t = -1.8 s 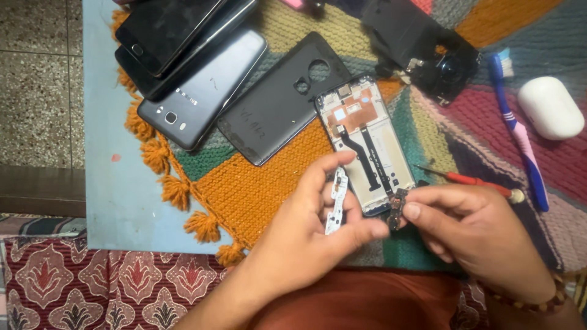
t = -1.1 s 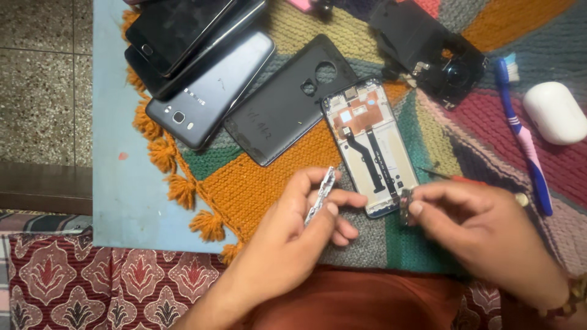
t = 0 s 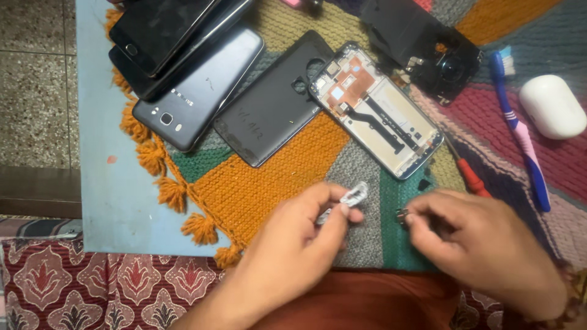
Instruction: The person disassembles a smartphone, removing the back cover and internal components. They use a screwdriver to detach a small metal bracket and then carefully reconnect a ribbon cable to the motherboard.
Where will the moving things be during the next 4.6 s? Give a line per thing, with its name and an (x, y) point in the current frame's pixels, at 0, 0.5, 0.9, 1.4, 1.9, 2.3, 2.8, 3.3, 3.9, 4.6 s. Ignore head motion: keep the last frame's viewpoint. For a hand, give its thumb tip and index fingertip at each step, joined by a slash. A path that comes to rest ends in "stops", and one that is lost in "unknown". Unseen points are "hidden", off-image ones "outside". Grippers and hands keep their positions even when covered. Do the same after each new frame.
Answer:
opened phone chassis with ribbon cables: (376, 111) (376, 111) (390, 122) (382, 148) (328, 176) (337, 171) (331, 171) stops
small white metal bracket: (345, 201) (372, 193) (357, 209) stops
small dark circuit board: (403, 216) (419, 212) (425, 219) (424, 207) (424, 216) (427, 228) (407, 246) (405, 247) (401, 248) (401, 220)
red screwdriver: (471, 176) (471, 176) (471, 176) (471, 176) (471, 176) (471, 176) (471, 176) (469, 180) (523, 163) (523, 163)
left hand: (344, 216)/(353, 212) (363, 208)/(368, 178) (343, 138)/(402, 97) (346, 140)/(388, 101) (330, 213)/(337, 141) (336, 205)/(347, 135) (403, 256)/(413, 231) (384, 237)/(390, 226) (395, 249)/(387, 239) (372, 212)/(374, 194)
right hand: (408, 227)/(406, 213) (425, 219)/(424, 208) (435, 221)/(428, 208) (432, 207)/(417, 187) (425, 204)/(403, 183) (432, 220)/(411, 206) (407, 231)/(406, 214) (455, 196)/(463, 172) (410, 262)/(407, 241) (412, 249)/(413, 230)

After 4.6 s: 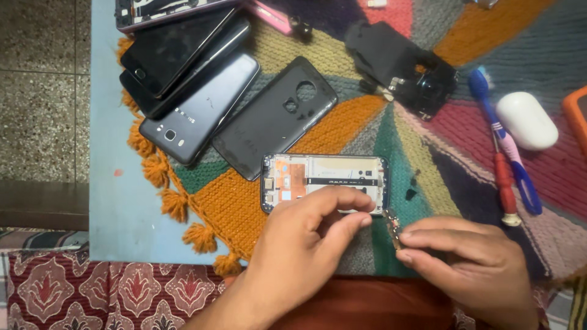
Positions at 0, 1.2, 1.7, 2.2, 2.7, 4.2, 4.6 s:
opened phone chassis with ribbon cables: (325, 182) (325, 182) (339, 188) (325, 181) (311, 178) (289, 183) (289, 189)
small white metal bracket: (346, 217) (346, 217) (346, 217) (346, 217) (372, 225) (425, 204) (425, 204)
small dark circuit board: (393, 229) (458, 227) (404, 196) (403, 214) hidden (408, 198) (408, 198)
left hand: (364, 221)/(365, 204) (362, 235)/(362, 204) (356, 231)/(353, 195) (329, 221)/(331, 163) (314, 216)/(314, 160) (293, 221)/(287, 172) (294, 226)/(290, 177)
right hand: (404, 257)/(405, 238) (484, 212)/(472, 205) (416, 189)/(409, 173) (412, 215)/(398, 202) (403, 276)/(376, 228) (339, 267)/(345, 252) (346, 270)/(355, 262)

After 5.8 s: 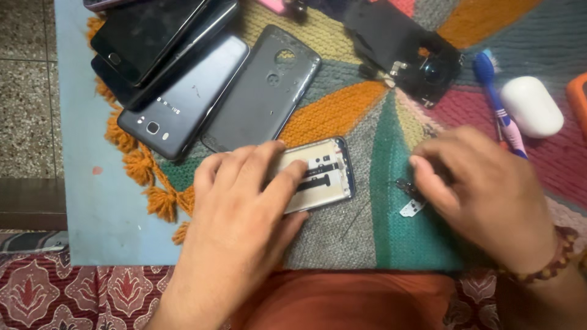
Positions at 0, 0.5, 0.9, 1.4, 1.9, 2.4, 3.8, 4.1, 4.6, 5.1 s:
opened phone chassis with ribbon cables: (293, 177) (292, 171) (292, 169) (293, 169) (307, 185) (310, 189) (305, 204) stops
small dark circuit board: (408, 189) (408, 189) (408, 189) (408, 189) (408, 189) (409, 186) (403, 195) (401, 196) (378, 203) (368, 199)
left hand: (299, 216)/(300, 165) (298, 207)/(297, 154) (300, 204)/(298, 149) (300, 205)/(300, 152) (316, 220)/(319, 171) (316, 227)/(324, 180) (354, 230)/(366, 189) (359, 234)/(371, 193) (359, 242)/(358, 194) (359, 240)/(358, 195)
right hand: (415, 170)/(422, 160) (341, 227)/(340, 215) (350, 225)/(342, 212) (335, 221)/(350, 217) (425, 149)/(428, 124) (405, 203)/(409, 182) (410, 225)/(409, 193) (406, 225)/(408, 191) (390, 232)/(383, 196) (377, 230)/(379, 209)

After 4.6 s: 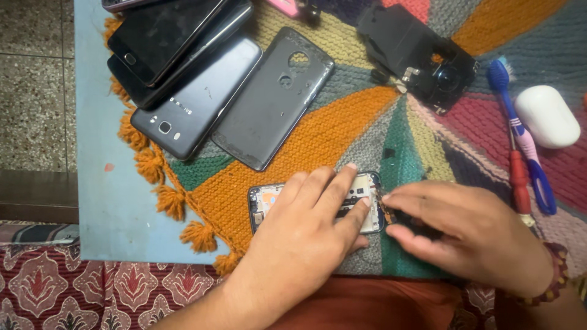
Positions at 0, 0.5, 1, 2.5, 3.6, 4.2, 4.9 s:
small dark circuit board: (386, 209) (378, 204) (373, 198) (376, 207) (378, 200) (376, 201) (378, 205)
right hand: (396, 238)/(390, 201) (383, 235)/(386, 214) (373, 227)/(386, 212) (377, 237)/(388, 228) (379, 235)/(382, 216) (375, 234)/(384, 207) (378, 231)/(388, 189)

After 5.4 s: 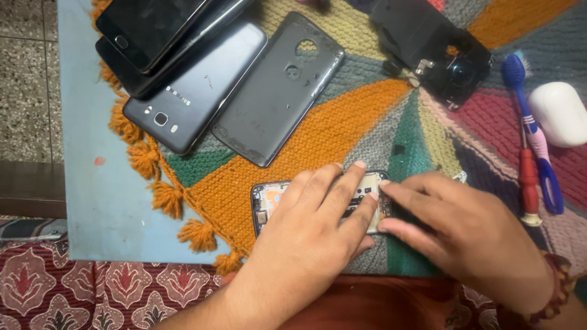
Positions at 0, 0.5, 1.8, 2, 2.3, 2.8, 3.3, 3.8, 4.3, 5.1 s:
left hand: (371, 246)/(372, 193) (370, 245)/(372, 195) (373, 237)/(376, 184) (371, 232)/(378, 180) (370, 239)/(379, 183) (370, 244)/(380, 190) (370, 243)/(382, 184) (370, 244)/(380, 181) (364, 249)/(371, 193) (373, 244)/(371, 218)
right hand: (385, 232)/(384, 187) (391, 226)/(391, 191) (380, 239)/(387, 223) (379, 237)/(384, 226) (378, 240)/(388, 234) (384, 243)/(390, 238) (384, 243)/(385, 237) (384, 246)/(388, 239) (374, 228)/(392, 210) (388, 237)/(385, 194)

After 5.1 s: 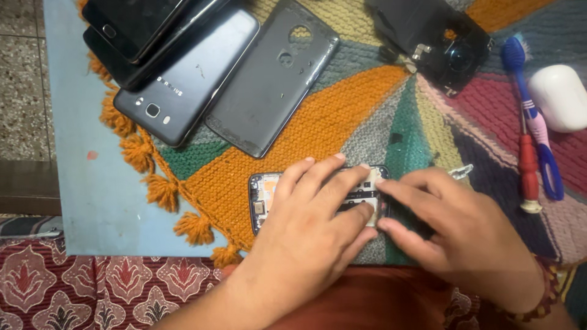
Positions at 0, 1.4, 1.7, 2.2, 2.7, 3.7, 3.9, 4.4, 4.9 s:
small dark circuit board: (382, 204) (388, 221) (414, 205) (378, 203) (384, 197) (391, 197) (391, 196) (388, 197) (380, 200)
left hand: (372, 234)/(369, 208) (371, 235)/(375, 205) (356, 220)/(354, 180) (356, 220)/(370, 198) (359, 224)/(371, 198) (364, 220)/(372, 190) (366, 222)/(384, 194) (365, 224)/(372, 193) (362, 223)/(372, 194)
right hand: (387, 227)/(383, 184) (396, 237)/(405, 215) (409, 228)/(431, 228) (379, 237)/(388, 226) (380, 225)/(389, 214) (380, 224)/(398, 175) (384, 227)/(401, 177) (380, 227)/(399, 176) (379, 234)/(389, 182)

